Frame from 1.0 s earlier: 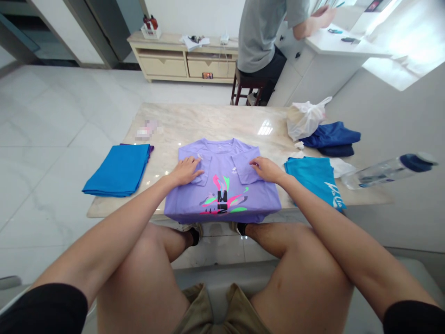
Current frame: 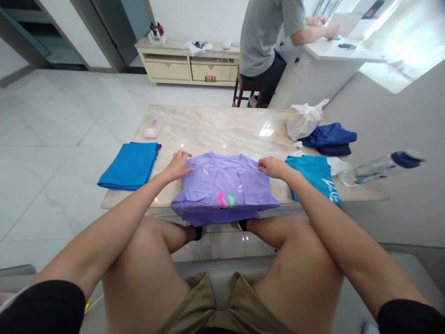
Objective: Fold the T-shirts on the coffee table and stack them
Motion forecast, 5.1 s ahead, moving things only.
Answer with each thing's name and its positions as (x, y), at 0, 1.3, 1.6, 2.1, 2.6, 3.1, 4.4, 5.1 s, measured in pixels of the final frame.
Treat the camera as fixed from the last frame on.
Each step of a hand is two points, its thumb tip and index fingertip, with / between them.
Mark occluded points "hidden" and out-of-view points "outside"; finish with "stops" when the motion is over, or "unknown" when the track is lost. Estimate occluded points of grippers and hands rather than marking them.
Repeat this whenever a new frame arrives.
lavender printed T-shirt: (224, 187) (219, 142) (218, 156) (217, 181) (218, 182) (217, 182) (213, 182) (204, 185)
right hand: (258, 170)/(257, 169) (261, 97)/(265, 95) (263, 126)/(265, 124) (266, 187)/(262, 188) (248, 188)/(247, 186) (263, 181)/(266, 185) (264, 174)/(264, 181) (222, 156)/(223, 160)

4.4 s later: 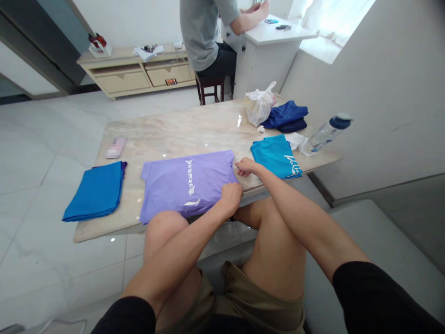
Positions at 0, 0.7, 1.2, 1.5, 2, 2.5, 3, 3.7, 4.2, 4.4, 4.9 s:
lavender printed T-shirt: (188, 186) (175, 191) (178, 192) (179, 193) (177, 194) (167, 195) (166, 195) (166, 194) (161, 195) (158, 195) (146, 168)
right hand: (234, 165)/(236, 172) (187, 159)/(190, 162) (177, 164)/(177, 168) (164, 169)/(173, 174) (164, 170)/(170, 169) (157, 163)/(159, 170) (155, 162)/(151, 162) (192, 181)/(193, 181) (177, 191)/(183, 193) (173, 190)/(183, 190) (166, 149)/(175, 154)

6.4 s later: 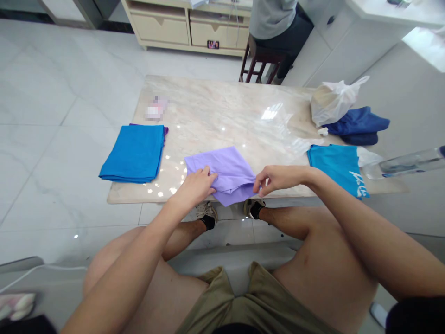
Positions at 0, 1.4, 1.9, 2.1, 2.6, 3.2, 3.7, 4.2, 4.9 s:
lavender printed T-shirt: (224, 174) (318, 170) (374, 159) (354, 175) (345, 172) (353, 180) stops
left hand: (213, 191)/(216, 180) (260, 153)/(253, 149) (281, 158)/(269, 154) (286, 159)/(275, 153) (296, 169)/(285, 163) (240, 224)/(238, 201) (230, 303)/(243, 284) (224, 298)/(231, 282) (229, 279)/(217, 263)
right hand: (258, 194)/(256, 191) (327, 142)/(329, 147) (376, 177)/(376, 179) (354, 198)/(353, 203) (321, 163)/(331, 152) (317, 231)/(322, 202) (276, 277)/(273, 256) (283, 276)/(281, 260) (278, 277)/(273, 263)

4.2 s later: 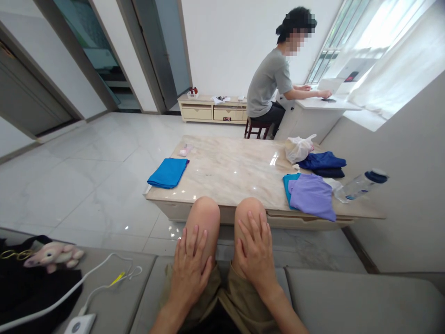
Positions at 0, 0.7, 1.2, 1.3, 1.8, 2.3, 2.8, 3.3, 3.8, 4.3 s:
left hand: (203, 256)/(207, 231) (206, 228)/(199, 205) (216, 235)/(211, 211) (218, 235)/(214, 211) (221, 234)/(217, 210) (215, 232)/(211, 209) stops

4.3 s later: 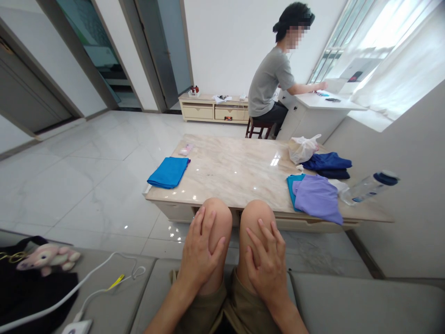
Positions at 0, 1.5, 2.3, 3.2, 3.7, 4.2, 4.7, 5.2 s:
bright blue T-shirt: (168, 172) (168, 172) (168, 172) (171, 170) (173, 167) (194, 177) (225, 191) (226, 192)
left hand: (218, 235)/(214, 210) (218, 235)/(214, 211) (218, 235)/(214, 210) (176, 185)/(174, 183) (162, 145)/(163, 147) unknown

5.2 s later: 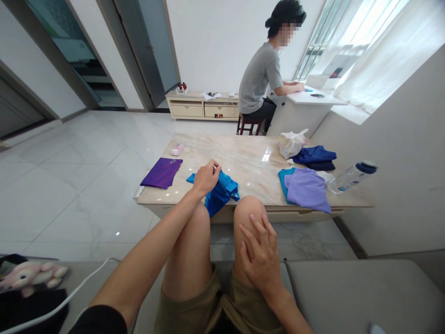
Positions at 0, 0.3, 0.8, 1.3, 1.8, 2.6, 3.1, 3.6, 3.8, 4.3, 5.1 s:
bright blue T-shirt: (220, 191) (221, 191) (220, 192) (220, 192) (220, 192) (220, 192) (220, 192) (217, 188) (212, 182) (236, 181) (225, 142)
left hand: (219, 168)/(219, 170) (219, 168)/(219, 170) (218, 169)/(219, 170) (218, 169)/(218, 171) (218, 171)/(218, 173) (218, 172)/(217, 175) (217, 172)/(217, 174) (201, 159)/(202, 161) (190, 151)/(193, 155) (207, 173)/(206, 175) (172, 116)/(176, 108)
right hand: (247, 241)/(239, 226) (246, 241)/(239, 226) (247, 242)/(239, 227) (246, 241)/(239, 226) (247, 242)/(239, 227) (246, 242)/(239, 227) (248, 239)/(240, 226) (216, 186)/(213, 174) (220, 188)/(219, 187) (251, 177)/(248, 174) (276, 147)/(276, 137)

